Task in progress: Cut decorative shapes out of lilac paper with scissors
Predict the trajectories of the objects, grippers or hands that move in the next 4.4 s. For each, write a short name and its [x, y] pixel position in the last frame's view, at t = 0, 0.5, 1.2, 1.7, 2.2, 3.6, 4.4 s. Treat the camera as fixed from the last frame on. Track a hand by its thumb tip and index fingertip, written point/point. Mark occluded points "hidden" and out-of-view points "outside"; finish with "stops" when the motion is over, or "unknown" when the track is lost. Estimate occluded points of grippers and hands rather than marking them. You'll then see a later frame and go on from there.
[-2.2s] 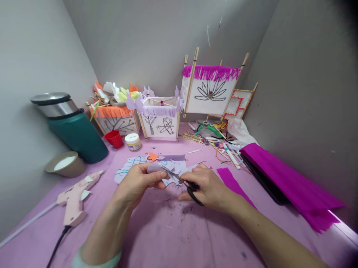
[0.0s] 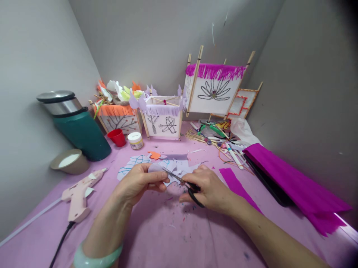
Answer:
black-handled scissors: [184, 182] [182, 182] [182, 183] [182, 183] [197, 168] [197, 168] [200, 169]
small lilac paper cutout: [158, 169] [159, 167] [159, 168] [160, 168] [169, 172] [171, 175] [180, 172]
left hand: [170, 175]/[167, 177] [170, 173]/[170, 173] [172, 174]/[172, 173] [172, 174]/[172, 174] [181, 175]/[179, 177] [179, 172]/[176, 175] [179, 172]/[176, 176]
right hand: [177, 201]/[186, 189] [175, 204]/[184, 189] [174, 205]/[184, 191] [174, 203]/[182, 191] [183, 180]/[187, 166] [187, 177]/[187, 166] [192, 175]/[191, 165]

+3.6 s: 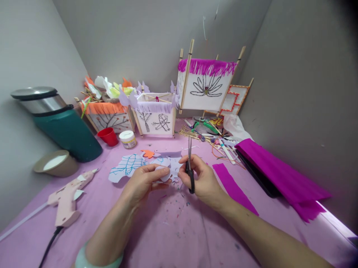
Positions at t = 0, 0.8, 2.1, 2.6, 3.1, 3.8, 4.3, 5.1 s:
black-handled scissors: [190, 165] [193, 166] [182, 170] [182, 173] stops
small lilac paper cutout: [164, 173] [172, 170] [159, 167] stops
left hand: [172, 169]/[169, 172] [172, 170]/[169, 173] [165, 168]/[162, 171] [165, 172]/[165, 173] stops
right hand: [180, 174]/[180, 164] [185, 172]/[183, 162] [180, 190]/[177, 172] [182, 192]/[179, 174] [184, 191]/[180, 175] [184, 188]/[184, 179] [186, 183]/[186, 180] [187, 182]/[190, 183]

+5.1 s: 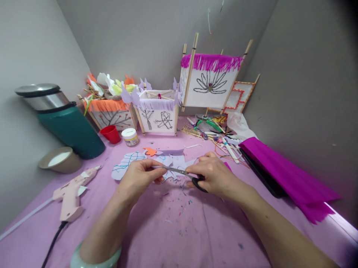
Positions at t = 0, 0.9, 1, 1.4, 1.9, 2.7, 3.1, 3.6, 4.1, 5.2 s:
black-handled scissors: [186, 173] [186, 173] [185, 173] [186, 173] [193, 162] [201, 152] [198, 153] [195, 160] stops
small lilac paper cutout: [162, 166] [162, 166] [162, 167] [163, 167] [174, 175] [179, 168] [176, 167] stops
left hand: [167, 170]/[166, 172] [167, 170]/[166, 172] [168, 170]/[167, 172] [168, 171]/[167, 173] [175, 171]/[172, 172] [176, 167]/[172, 178] [173, 163]/[169, 179] [176, 164]/[169, 180] [176, 166]/[174, 173] [174, 166]/[169, 172]
right hand: [190, 180]/[193, 181] [190, 180]/[192, 180] [189, 180]/[191, 180] [189, 178]/[191, 179] [181, 173]/[182, 159] [187, 162]/[190, 154] [184, 165]/[187, 157] [181, 169]/[184, 159] stops

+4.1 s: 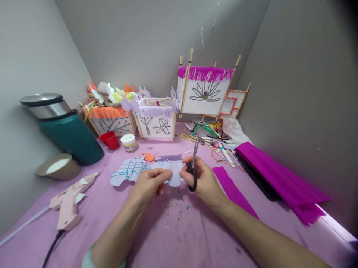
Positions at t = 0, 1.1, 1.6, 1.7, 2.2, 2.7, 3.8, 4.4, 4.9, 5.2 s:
black-handled scissors: [194, 164] [191, 163] [192, 163] [192, 164] [187, 168] [181, 179] [180, 187] stops
small lilac paper cutout: [175, 176] [174, 175] [172, 174] [173, 174] [173, 178] [169, 178] stops
left hand: [174, 171]/[172, 178] [172, 171]/[167, 177] [167, 167]/[162, 170] [166, 167]/[163, 167] [165, 166]/[165, 167] [167, 167]/[165, 171] stops
right hand: [180, 173]/[183, 163] [178, 172]/[182, 163] [180, 172]/[183, 163] [180, 172]/[183, 164] [178, 175]/[181, 169] [173, 187]/[171, 177] [179, 197]/[182, 194] [183, 192]/[175, 190] stops

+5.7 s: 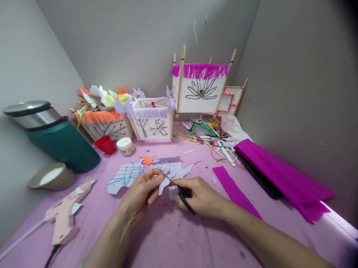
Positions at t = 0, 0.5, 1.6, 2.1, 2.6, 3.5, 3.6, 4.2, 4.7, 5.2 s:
black-handled scissors: [179, 191] [177, 189] [176, 189] [176, 190] [176, 190] [176, 190] [176, 190] [175, 191] [176, 191] [185, 168]
right hand: [180, 199]/[173, 199] [180, 198]/[171, 194] [179, 197]/[170, 194] [179, 197]/[170, 195] [179, 197]/[172, 196] [179, 197]/[170, 196] [179, 198]/[171, 197] [180, 197]/[173, 198] [180, 196]/[173, 198] [182, 179]/[184, 166]

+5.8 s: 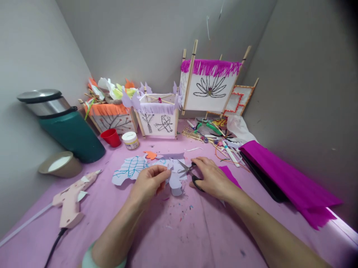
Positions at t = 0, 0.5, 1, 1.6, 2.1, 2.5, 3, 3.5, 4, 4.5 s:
black-handled scissors: [190, 170] [191, 166] [195, 162] stops
small lilac paper cutout: [175, 181] [166, 180] [176, 180] [189, 159] [187, 159] [193, 157] [184, 171] [188, 162] [183, 171] [123, 148]
lilac paper sheet with blue lines: [136, 167] [136, 167] [136, 167] [160, 176] [163, 167] [168, 175] stops
small lilac paper cutout: hidden hidden hidden hidden [140, 161] [143, 158] [132, 152] [144, 150] [176, 170] [120, 148]
left hand: [173, 171]/[168, 176] [164, 169]/[161, 174] [167, 175]/[168, 177] [142, 164]/[140, 167] [155, 165]/[154, 181] [145, 160]/[141, 160] [137, 156]/[134, 148] [148, 151]/[146, 139] [180, 171]/[177, 180] [123, 150]/[120, 151]
right hand: [193, 181]/[191, 160] [199, 173]/[193, 157] [175, 192]/[181, 189] [193, 161]/[195, 168] [191, 162]/[193, 170] [196, 159]/[196, 163] [184, 178]/[187, 183] [185, 170]/[183, 173] [180, 177]/[184, 185] [192, 173]/[194, 170]

